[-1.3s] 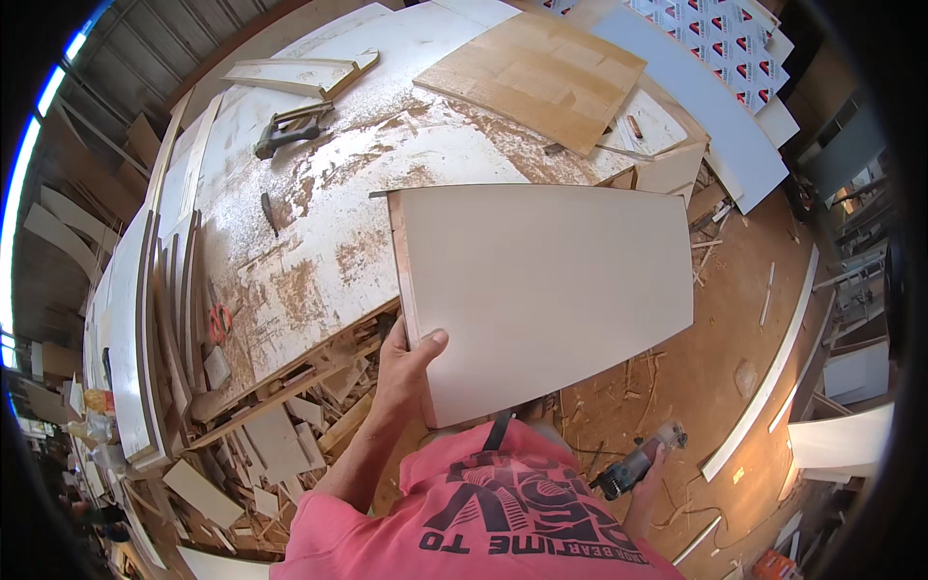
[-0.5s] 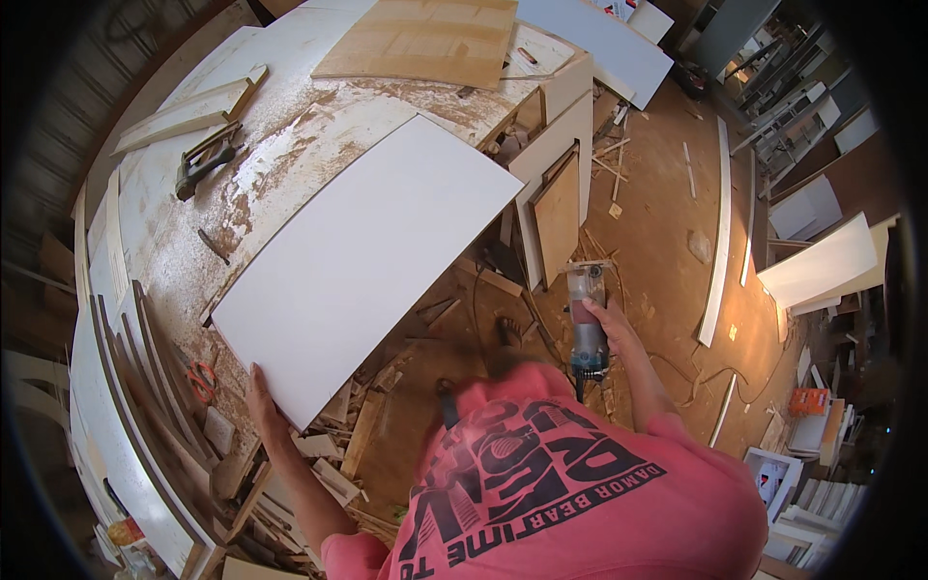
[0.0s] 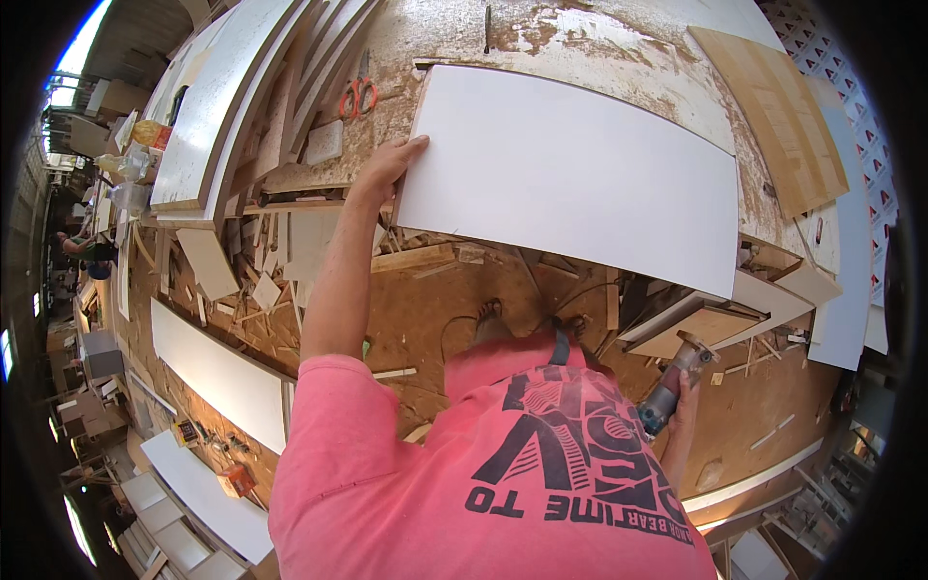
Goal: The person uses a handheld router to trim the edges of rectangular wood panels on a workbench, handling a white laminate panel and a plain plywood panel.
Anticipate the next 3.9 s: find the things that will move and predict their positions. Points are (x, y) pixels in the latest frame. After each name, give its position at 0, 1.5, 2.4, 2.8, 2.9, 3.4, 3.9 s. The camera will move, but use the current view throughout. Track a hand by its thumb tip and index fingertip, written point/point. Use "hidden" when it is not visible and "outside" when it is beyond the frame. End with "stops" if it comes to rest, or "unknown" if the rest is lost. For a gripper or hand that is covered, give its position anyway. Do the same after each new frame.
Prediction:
rectangular plywood panel with one white laminate face: (580, 174) hidden (645, 141) (437, 196) (421, 207) (489, 194) (567, 175)
handheld trim router: (671, 386) (637, 425) (626, 407) (636, 395) (643, 381) (663, 358) (650, 385)
right hand: (685, 373)/(692, 363) (655, 417)/(654, 411) (647, 399)/(646, 400) (649, 384)/(652, 377) (651, 378)/(650, 370) (662, 340)/(647, 340) (671, 375)/(655, 370)

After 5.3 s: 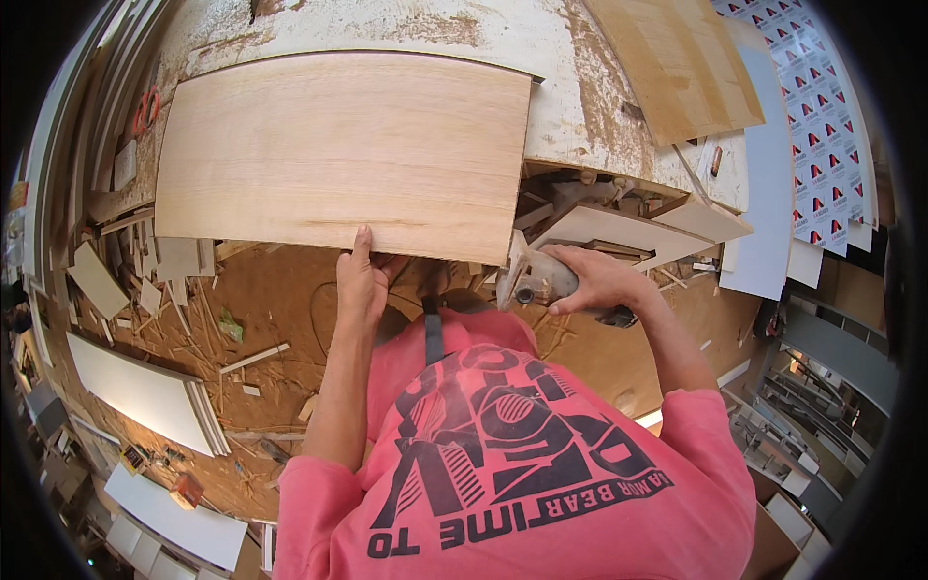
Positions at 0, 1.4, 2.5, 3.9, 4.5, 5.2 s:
rectangular plywood panel with one white laminate face: (341, 149) (377, 117) (363, 127) (357, 131) (314, 134) (306, 132)
handheld trim router: (563, 286) (576, 297) (528, 291) (436, 288) (268, 301) (211, 298)
left hand: (363, 226)/(376, 221) (406, 191)/(414, 187) (423, 198)/(435, 200) (195, 134)/(187, 136) (211, 129)/(210, 122) (219, 128)/(215, 118)
right hand: (556, 314)/(546, 252) (566, 286)/(577, 251) (516, 268)/(546, 245) (413, 265)/(462, 242) (241, 281)/(299, 258) (189, 289)/(240, 260)

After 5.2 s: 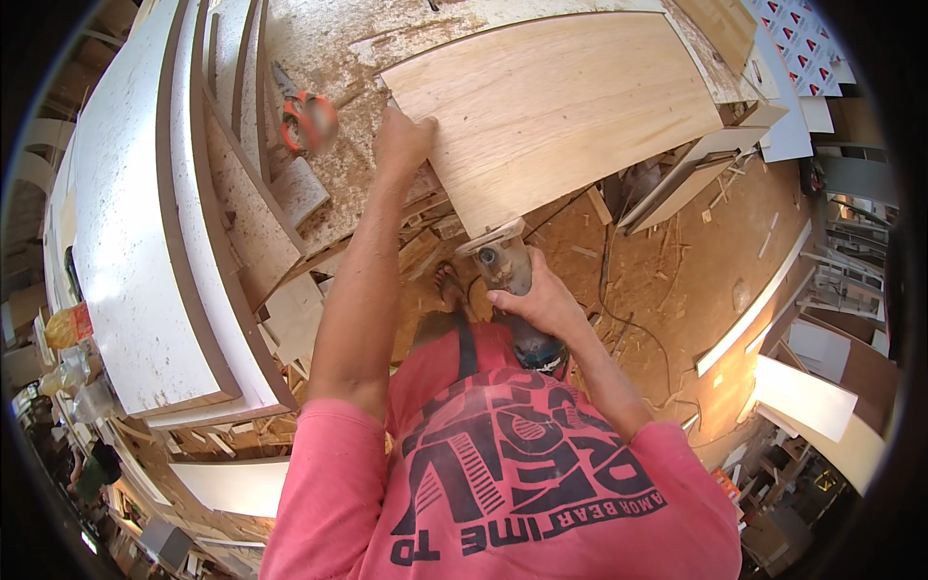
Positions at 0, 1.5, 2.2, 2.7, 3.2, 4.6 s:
rectangular plywood panel with one white laminate face: (563, 109) (562, 110) (575, 132) (580, 147) (601, 84) (637, 88)
handheld trim router: (516, 297) (499, 303) (603, 323) (678, 299) (697, 288) (708, 265)
left hand: (432, 123)/(401, 121) (436, 122)/(403, 118) (431, 177)/(420, 186) (424, 224)/(432, 212) (545, 200)/(543, 193) (587, 167)/(572, 172)
right hand: (493, 297)/(524, 249) (474, 304)/(509, 258) (586, 315)/(602, 283) (672, 291)/(678, 271) (696, 278)/(695, 252) (702, 255)/(708, 231)

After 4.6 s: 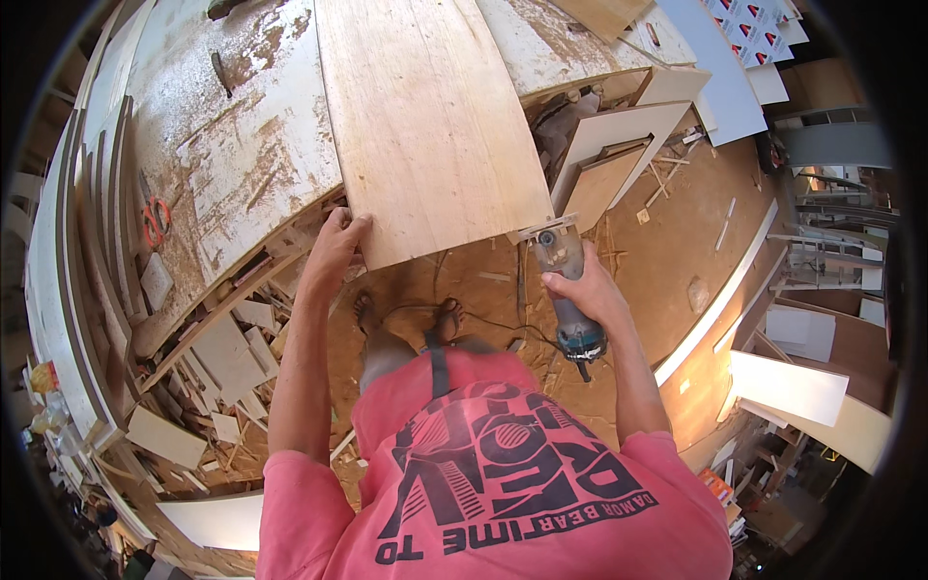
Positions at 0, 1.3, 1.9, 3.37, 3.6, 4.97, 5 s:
rectangular plywood panel with one white laminate face: (428, 101) (424, 110) (419, 107) (443, 79) (447, 109) (398, 130) (395, 131)
handheld trim router: (567, 290) (412, 344) (404, 342) (570, 302) (608, 279) (610, 219) (609, 218)
left hand: (366, 213)/(366, 219) (392, 223)/(400, 220) (395, 224)/(401, 224) (410, 143)/(417, 137) (453, 192)/(446, 171) (431, 187)/(434, 185) (432, 187)/(436, 185)
right hand: (548, 280)/(572, 245) (384, 341)/(444, 300) (376, 345)/(438, 306) (563, 293)/(576, 275) (595, 263)/(598, 245) (596, 212)/(596, 184) (595, 212)/(596, 183)

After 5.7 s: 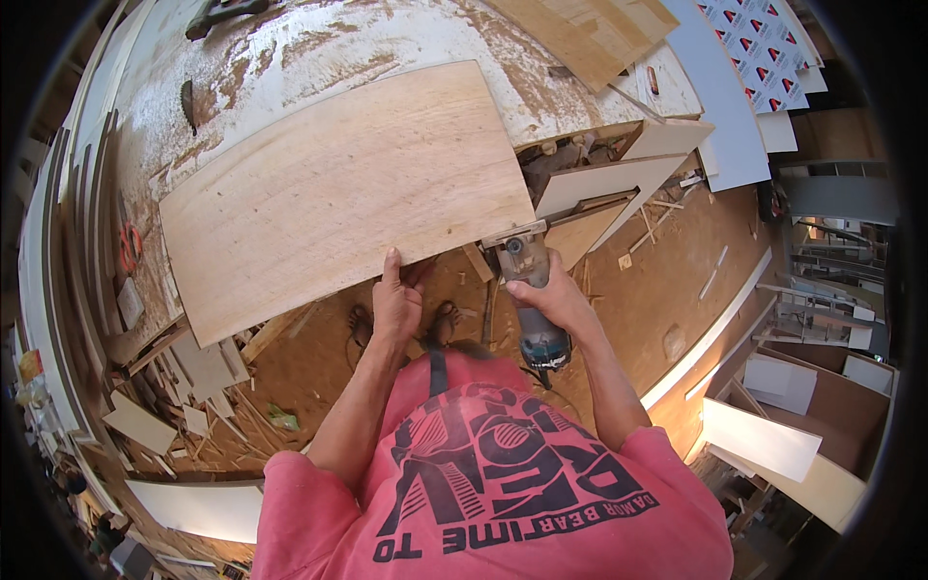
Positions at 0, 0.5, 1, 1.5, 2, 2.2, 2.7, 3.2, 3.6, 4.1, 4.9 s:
rectangular plywood panel with one white laminate face: (345, 193) (331, 199) (336, 201) (339, 203) (331, 197) (326, 197) (300, 215) (293, 219) (291, 219) (286, 219) (282, 221)
handheld trim router: (532, 299) (514, 305) (511, 299) (435, 332) (373, 353) (354, 360) (300, 383) (266, 393) (254, 396) (244, 401) (253, 397)
left hand: (391, 251)/(404, 245) (342, 280)/(356, 287) (184, 266)/(182, 270) (188, 264)/(187, 265) (189, 256)/(183, 235) (200, 254)/(186, 235) (207, 255)/(197, 244) (211, 254)/(199, 240) stops
right hand: (512, 287)/(538, 252) (490, 291)/(520, 256) (483, 286)/(514, 252) (402, 323)/(444, 281) (342, 345)/(391, 299) (322, 351)/(368, 309) (272, 376)/(313, 334) (241, 390)/(280, 351) (231, 395)/(268, 358) (224, 399)/(256, 360) (231, 393)/(266, 357)

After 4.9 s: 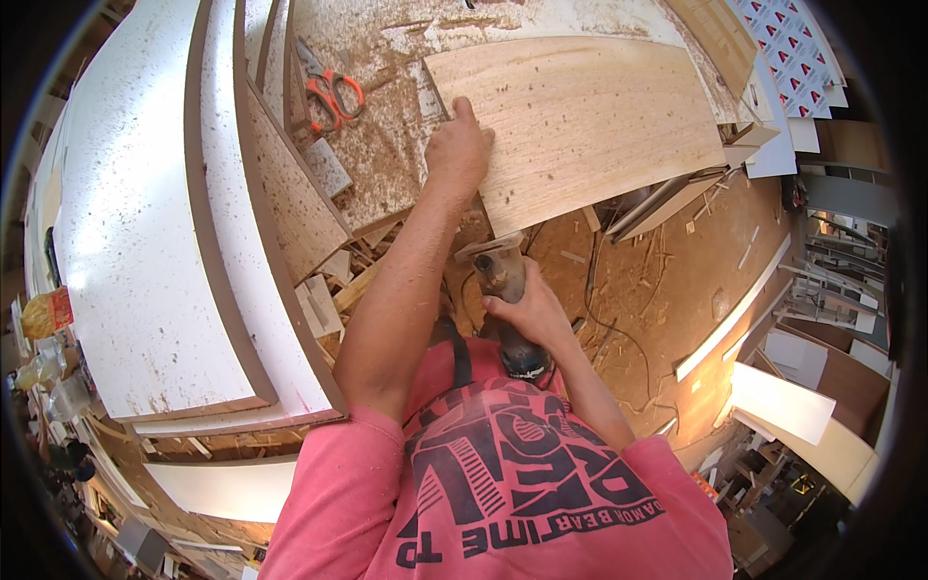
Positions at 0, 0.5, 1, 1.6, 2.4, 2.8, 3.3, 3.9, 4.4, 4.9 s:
rectangular plywood panel with one white laminate face: (587, 123) (598, 119) (611, 139) (610, 130) (664, 102) (632, 97) (639, 108) (644, 110) stops
handheld trim router: (510, 307) (562, 308) (655, 303) (690, 273) (711, 268) (711, 260) (706, 265) (687, 270) (638, 278) (610, 281)
left hand: (488, 134)/(456, 111) (483, 171)/(447, 135) (507, 206)/(499, 200) (534, 252)/(517, 231) (661, 212)/(649, 216) (583, 170)/(561, 171) (598, 175)/(583, 181) (605, 180)/(592, 184) (609, 181)/(599, 185) (614, 182)/(604, 187)
right hand: (487, 303)/(521, 261) (547, 294)/(570, 270) (652, 288)/(657, 276) (690, 260)/(686, 243) (712, 259)/(704, 237) (709, 255)/(704, 230) (701, 254)/(705, 238) (680, 258)/(688, 241) (630, 274)/(646, 249) (595, 283)/(621, 255)

